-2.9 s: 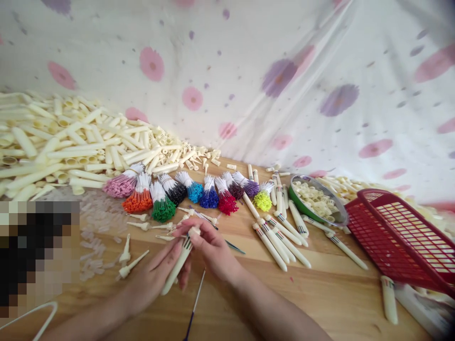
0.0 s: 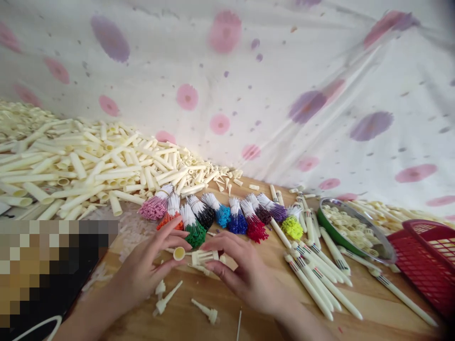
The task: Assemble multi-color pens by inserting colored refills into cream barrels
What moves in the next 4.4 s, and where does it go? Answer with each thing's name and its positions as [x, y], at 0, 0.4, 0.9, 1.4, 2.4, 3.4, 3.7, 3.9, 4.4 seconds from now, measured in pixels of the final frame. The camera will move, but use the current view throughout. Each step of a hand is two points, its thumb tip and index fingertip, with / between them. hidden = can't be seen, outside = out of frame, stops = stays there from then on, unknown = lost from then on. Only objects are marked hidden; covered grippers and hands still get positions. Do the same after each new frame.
cream pen barrel: [176, 253] [183, 261] [182, 262] [182, 261] [194, 269] [198, 265] [196, 280] [197, 264] [201, 265]
cream slotted pen top: [205, 257] [205, 261] [203, 259] [203, 258] [212, 260] [209, 260] [211, 266] [208, 259] [211, 260]
left hand: [180, 254]/[182, 214] [189, 265]/[197, 227] [189, 267]/[195, 231] [189, 267]/[193, 232] [196, 269]/[203, 266] [202, 270]/[198, 274] [205, 260]/[194, 299] [203, 264]/[194, 276] [206, 269]/[198, 284]
right hand: [209, 265]/[202, 254] [209, 264]/[198, 255] [203, 263]/[199, 256] [203, 266]/[199, 255] [211, 261]/[215, 264] [208, 239]/[213, 259] [207, 252]/[211, 266] [206, 240]/[211, 262] [206, 241]/[215, 264]

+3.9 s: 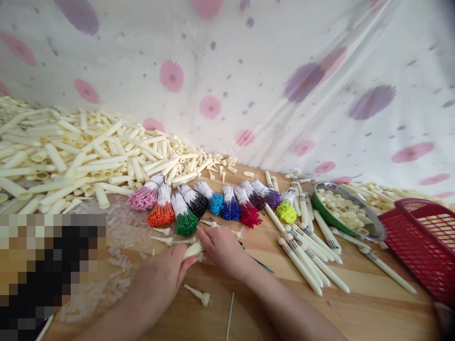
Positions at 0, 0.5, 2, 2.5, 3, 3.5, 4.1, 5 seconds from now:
cream pen barrel: [189, 252] [194, 254] [191, 259] [193, 244] [194, 247] [196, 252] [214, 282] [211, 261]
cream slotted pen top: [200, 246] [203, 247] [206, 244] [206, 236] [207, 239] [208, 241] [230, 275] [228, 263]
left hand: [194, 252]/[186, 263] [197, 256]/[190, 270] [192, 240]/[192, 267] [194, 246]/[187, 257] [197, 252]/[187, 259] [194, 250]/[183, 266] [208, 283]/[200, 290] [189, 179]/[187, 172]
right hand: [198, 228]/[203, 249] [198, 230]/[207, 251] [204, 226]/[209, 245] [205, 221]/[209, 240] [204, 224]/[209, 241] [204, 224]/[210, 243] [226, 266]/[237, 284] [227, 218]/[229, 221]

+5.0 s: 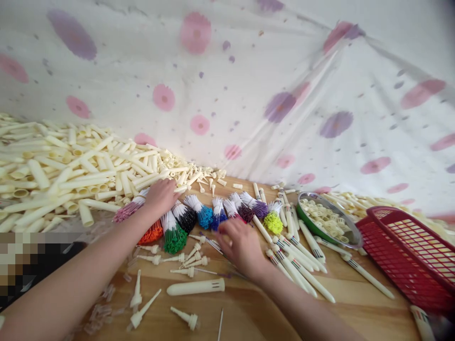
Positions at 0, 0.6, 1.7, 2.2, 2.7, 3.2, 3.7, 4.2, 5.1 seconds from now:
cream pen barrel: hidden [174, 195] [178, 265] [185, 265] [192, 270] [195, 273] [191, 266] [192, 256] [187, 249]
cream slotted pen top: hidden hidden [199, 259] [203, 257] [205, 260] [207, 261] [202, 255] [205, 248] [206, 245]
left hand: [179, 193]/[177, 186] [173, 197]/[171, 197] [183, 264]/[187, 268] [183, 262]/[185, 270] [196, 277]/[197, 279] [201, 275]/[203, 282] [185, 273]/[184, 270] [196, 260]/[188, 271] [187, 252]/[186, 246]
right hand: [215, 232]/[218, 235] [218, 180]/[220, 177] [199, 251]/[203, 262] [200, 255]/[209, 266] [205, 243]/[212, 258] [205, 240]/[212, 257] [201, 238]/[205, 253] [204, 230]/[212, 245] [205, 229]/[210, 242]

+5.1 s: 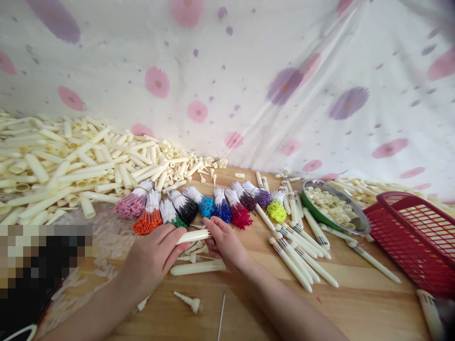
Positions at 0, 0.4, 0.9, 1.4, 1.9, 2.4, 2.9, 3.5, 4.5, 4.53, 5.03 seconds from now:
cream pen barrel: [187, 238] [191, 255] [184, 280] [186, 272] [198, 270] [192, 269] stops
cream slotted pen top: [206, 234] [207, 248] [202, 268] [207, 263] [212, 260] [215, 256] [215, 256] [215, 256] hidden hidden hidden
cream pen barrel: hidden hidden hidden hidden hidden [108, 198] [102, 191] [169, 249] [178, 260] [178, 260] [189, 268]
cream slotted pen top: hidden hidden hidden hidden hidden hidden hidden [197, 238] [199, 251] [199, 251] [202, 260]
left hand: [187, 241]/[186, 235] [192, 254]/[185, 272] [203, 297]/[197, 294] [179, 274]/[186, 272] [184, 271]/[192, 264] [104, 200]/[106, 192] [93, 194]/[92, 196] [167, 253]/[171, 253] [178, 264]/[181, 262] [178, 264]/[181, 262] [192, 269]/[188, 287]
right hand: [206, 219]/[211, 231] [207, 235]/[211, 251] [199, 267]/[205, 264] [195, 246]/[199, 266] [205, 245]/[212, 270] [218, 240]/[221, 246] [238, 173]/[240, 169] [202, 242]/[197, 238] [202, 244]/[205, 256] [202, 243]/[205, 256] [195, 239]/[203, 257]

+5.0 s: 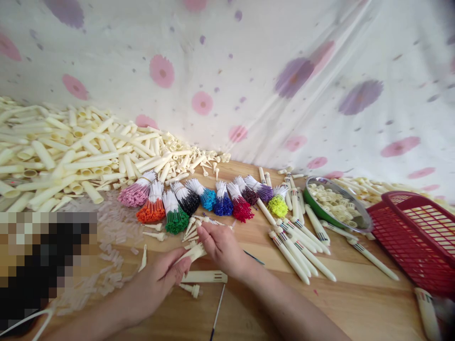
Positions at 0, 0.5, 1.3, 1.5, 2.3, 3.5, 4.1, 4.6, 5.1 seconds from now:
cream pen barrel: [190, 256] [188, 254] [182, 243] [189, 247] [182, 260] [190, 244] [191, 261] [199, 266] [197, 260]
cream slotted pen top: [203, 248] [201, 245] [204, 235] [206, 239] [202, 249] [202, 238] [204, 251] [212, 254] [214, 257]
left hand: [193, 257]/[189, 273] [194, 257]/[190, 267] [189, 247]/[187, 249] unknown
right hand: [197, 228]/[204, 245] [197, 222]/[205, 240] [203, 222]/[207, 237] [204, 225]/[209, 242] [198, 236]/[202, 244] [198, 225]/[204, 241] [200, 228]/[205, 247] [209, 244]/[212, 252] [205, 233]/[210, 254]

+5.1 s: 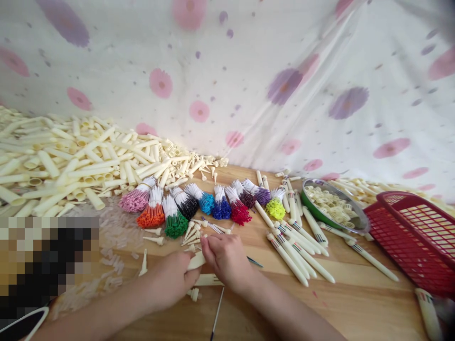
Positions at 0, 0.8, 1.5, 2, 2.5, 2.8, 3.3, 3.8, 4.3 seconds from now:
cream slotted pen top: [213, 260] [217, 264] [224, 257] [224, 257] hidden hidden hidden hidden hidden
cream pen barrel: hidden hidden [102, 196] [162, 236] [171, 255] [177, 252] [180, 255] [182, 254] [182, 269]
right hand: [203, 237]/[208, 257] [214, 247]/[218, 254] [223, 165]/[223, 161] [213, 166]/[215, 164] [193, 257]/[187, 245] [195, 248]/[191, 241] [193, 246]/[196, 246] [195, 241]/[202, 248] [192, 234]/[203, 253]

